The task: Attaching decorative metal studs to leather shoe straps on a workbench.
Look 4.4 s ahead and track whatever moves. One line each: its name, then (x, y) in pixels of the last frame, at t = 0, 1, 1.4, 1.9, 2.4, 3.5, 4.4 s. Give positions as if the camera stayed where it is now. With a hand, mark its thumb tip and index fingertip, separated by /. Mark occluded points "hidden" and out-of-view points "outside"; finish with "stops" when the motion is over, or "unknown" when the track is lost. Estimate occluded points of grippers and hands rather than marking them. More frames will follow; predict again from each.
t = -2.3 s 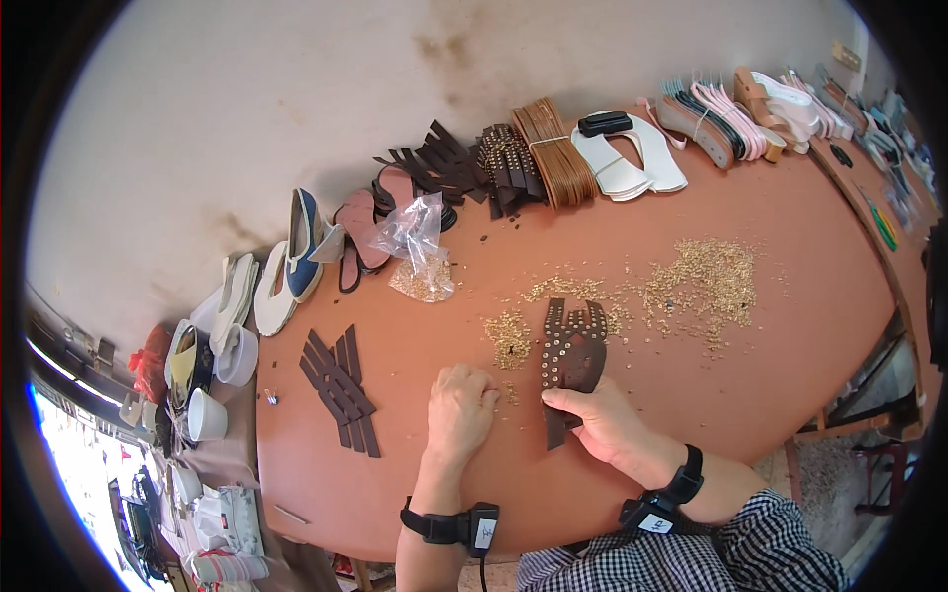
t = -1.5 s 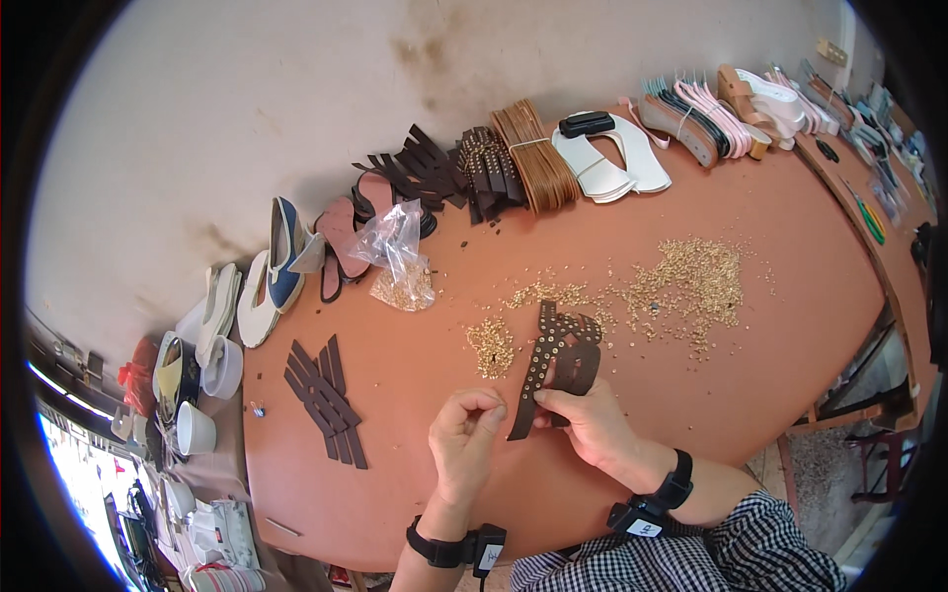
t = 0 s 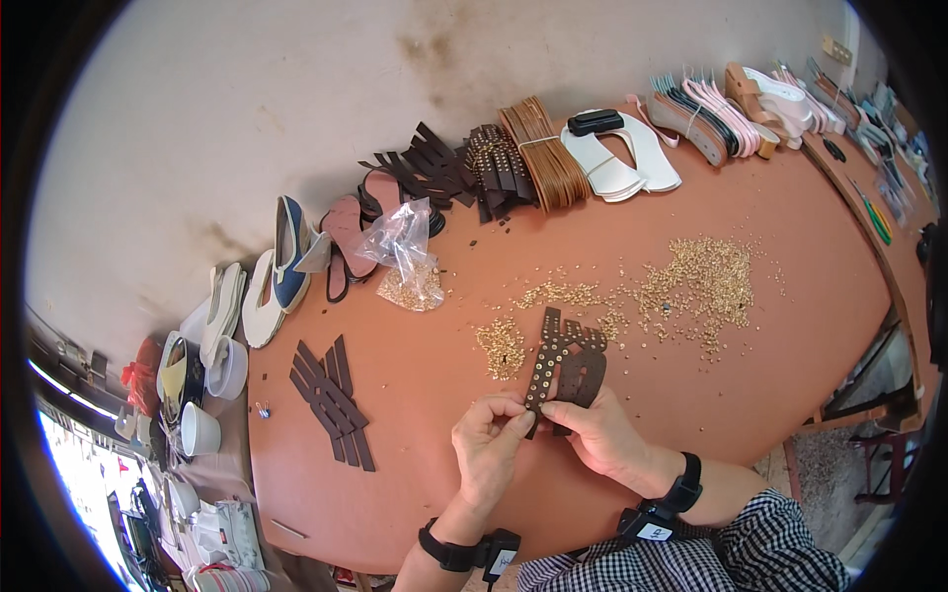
brown leather shoe strap with gold studs: (566, 369) (561, 371) (559, 367) (562, 374) (557, 376) (558, 376) (587, 357)
left hand: (527, 416)/(522, 408) (523, 416)/(506, 413) (521, 416)/(504, 411) (521, 415)/(505, 411) (524, 421)/(501, 415) (525, 418)/(498, 420) (469, 401)/(471, 394)
right hand: (548, 406)/(539, 393) (543, 412)/(541, 401) (543, 409)/(541, 396) (543, 411)/(544, 397) (540, 418)/(539, 406) (543, 413)/(542, 407) (568, 391)/(566, 368)

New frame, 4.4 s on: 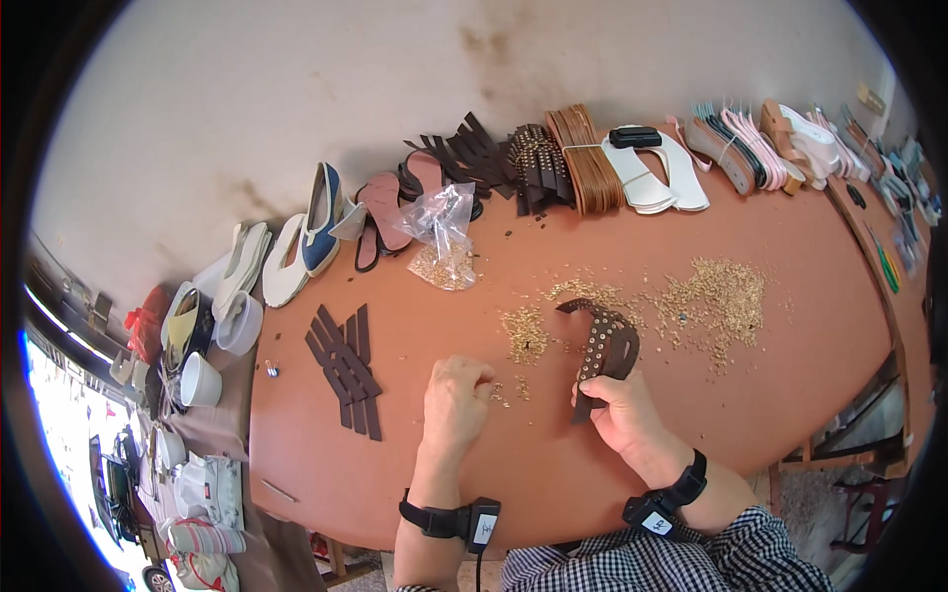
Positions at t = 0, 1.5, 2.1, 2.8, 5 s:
brown leather shoe strap with gold studs: (607, 352) (595, 350) (592, 354) (581, 364) (574, 366)
left hand: (486, 384)/(488, 377) (523, 382)/(520, 379) (545, 407)/(534, 398) (554, 411)/(545, 406) (547, 403)/(527, 384)
right hand: (586, 382)/(586, 360) (576, 372)/(578, 370) (572, 379)/(565, 378) (562, 393)/(553, 391) (562, 391)/(553, 394)

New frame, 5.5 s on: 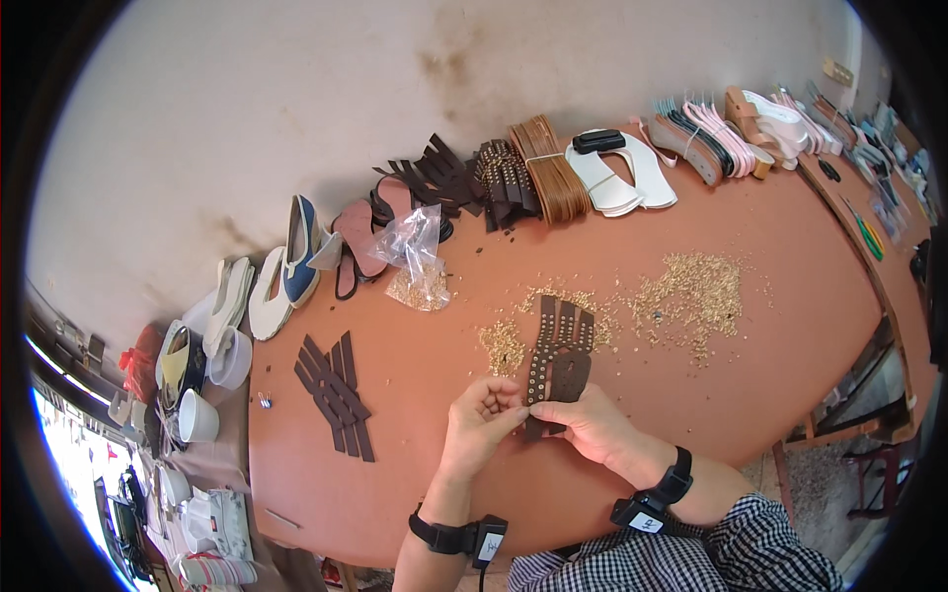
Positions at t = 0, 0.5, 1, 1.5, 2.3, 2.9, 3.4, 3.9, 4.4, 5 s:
brown leather shoe strap with gold studs: (558, 364) (553, 370) (553, 360) (542, 381) (534, 383) (534, 385) (532, 385) (532, 388) (531, 391) (532, 398)
left hand: (517, 406)/(509, 383) (474, 401)/(472, 395) (477, 392)/(472, 395) (484, 392)/(478, 390) (527, 407)/(522, 399) (527, 411)/(523, 402) (525, 410)/(518, 402) (522, 406)/(513, 399) (522, 408)/(499, 390) (524, 415)/(497, 392)
right hand: (539, 400)/(534, 392) (535, 417)/(538, 402) (563, 373)/(555, 370) (551, 390)/(540, 375) (540, 401)/(529, 393) (538, 405)/(524, 393) (537, 408)/(525, 397) (535, 411)/(526, 399) (537, 412)/(531, 405) (534, 419)/(528, 415)

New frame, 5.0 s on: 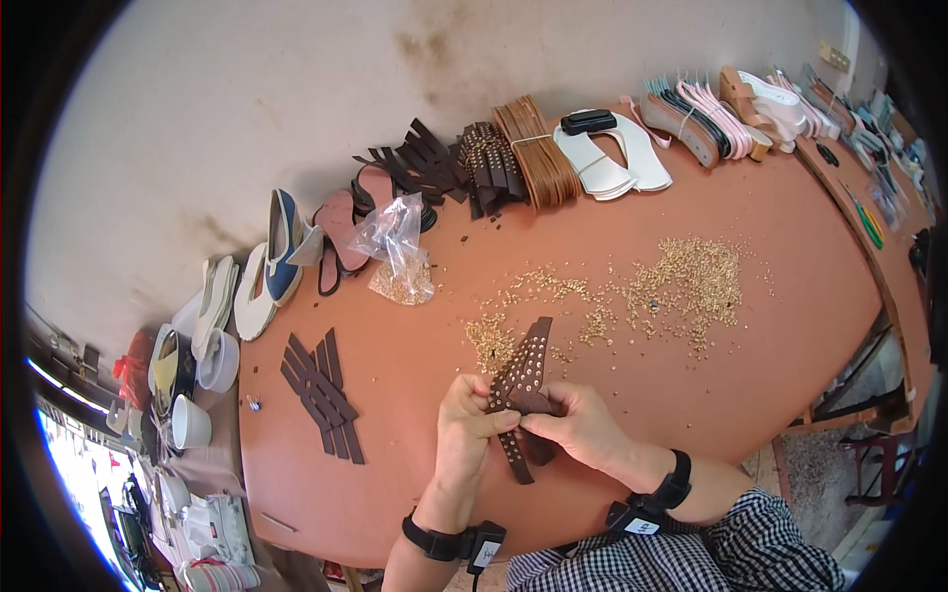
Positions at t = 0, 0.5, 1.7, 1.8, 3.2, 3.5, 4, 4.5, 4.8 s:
brown leather shoe strap with gold studs: (523, 395) (533, 395) (547, 374) (548, 374) (521, 390) (523, 391) (526, 388) (521, 391) (521, 394)
left hand: (515, 413)/(486, 389) (509, 402)/(492, 372) (482, 415)/(479, 411) (483, 415)/(479, 412) (524, 419)/(513, 412) (524, 418)/(517, 410) (518, 410)/(511, 405) (517, 415)/(500, 405) (523, 416)/(487, 376)
right hand: (526, 418)/(519, 413) (530, 406)/(525, 395) (552, 380)/(548, 365) (552, 381)/(548, 366) (527, 408)/(519, 402) (529, 412)/(517, 397) (531, 406)/(518, 395) (529, 413)/(517, 395) (529, 414)/(519, 403)

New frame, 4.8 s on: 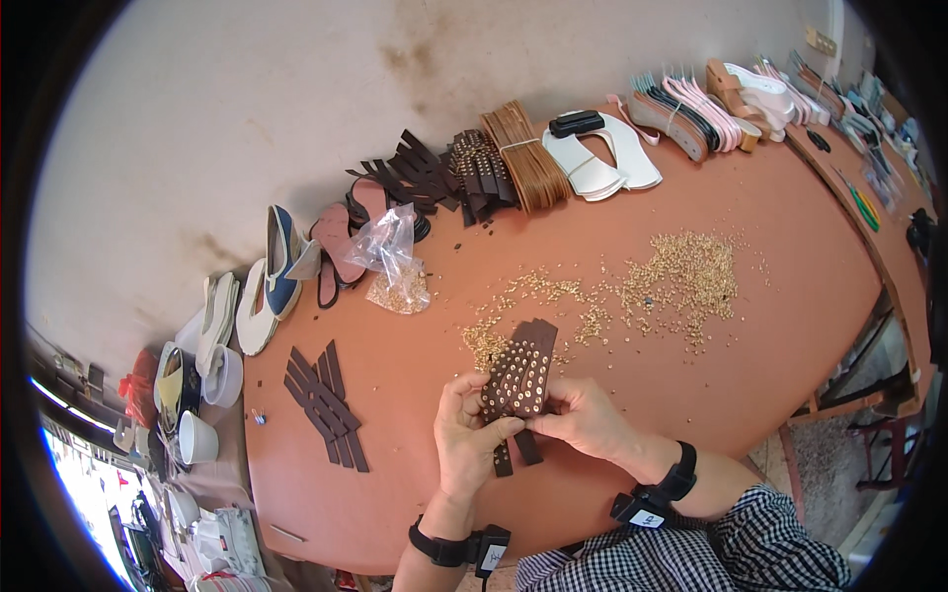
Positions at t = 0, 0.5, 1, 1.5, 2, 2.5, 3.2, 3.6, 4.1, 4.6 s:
brown leather shoe strap with gold studs: (517, 398) (519, 394) (548, 380) (544, 377) (539, 380) (542, 374) (558, 356) (551, 364) (535, 377) (524, 389)
left hand: (520, 419)/(483, 381) (524, 417)/(494, 362) (462, 407)/(457, 395) (486, 393)/(488, 386) (485, 396)/(483, 393) (475, 399)/(473, 391) (490, 399)/(486, 398) (475, 389)/(472, 389) (464, 382)/(461, 377) (479, 392)/(478, 382)
right hand: (527, 417)/(516, 406) (526, 405)/(515, 392) (554, 375)/(552, 363) (555, 376)/(552, 371) (553, 380)/(549, 373) (560, 372)/(559, 367) (578, 352)/(569, 341) (566, 363)/(563, 357) (550, 379)/(545, 374) (540, 394)/(535, 388)

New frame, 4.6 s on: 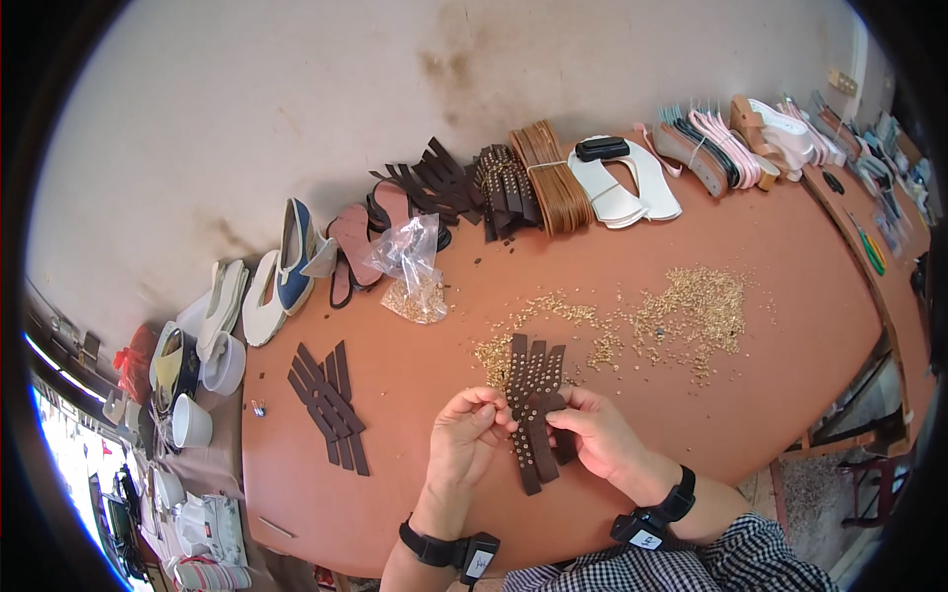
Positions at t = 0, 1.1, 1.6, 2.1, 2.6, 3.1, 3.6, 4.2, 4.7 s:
brown leather shoe strap with gold studs: (535, 407) (530, 417) (530, 411) (579, 374) (572, 381) (537, 405) stops
left hand: (490, 407)/(490, 397) (513, 425)/(508, 421) (496, 412)/(493, 405) (489, 419)/(490, 414) (505, 409)/(505, 405) (510, 412)/(508, 408) (528, 422)/(522, 415) (524, 422)/(521, 417) (523, 419)/(522, 408)
right hand: (550, 413)/(545, 407) (547, 419)/(532, 409) (552, 416)/(534, 402) (597, 367)/(588, 354) (589, 375)/(580, 364) (548, 409)/(539, 399) (541, 421)/(533, 409) stops

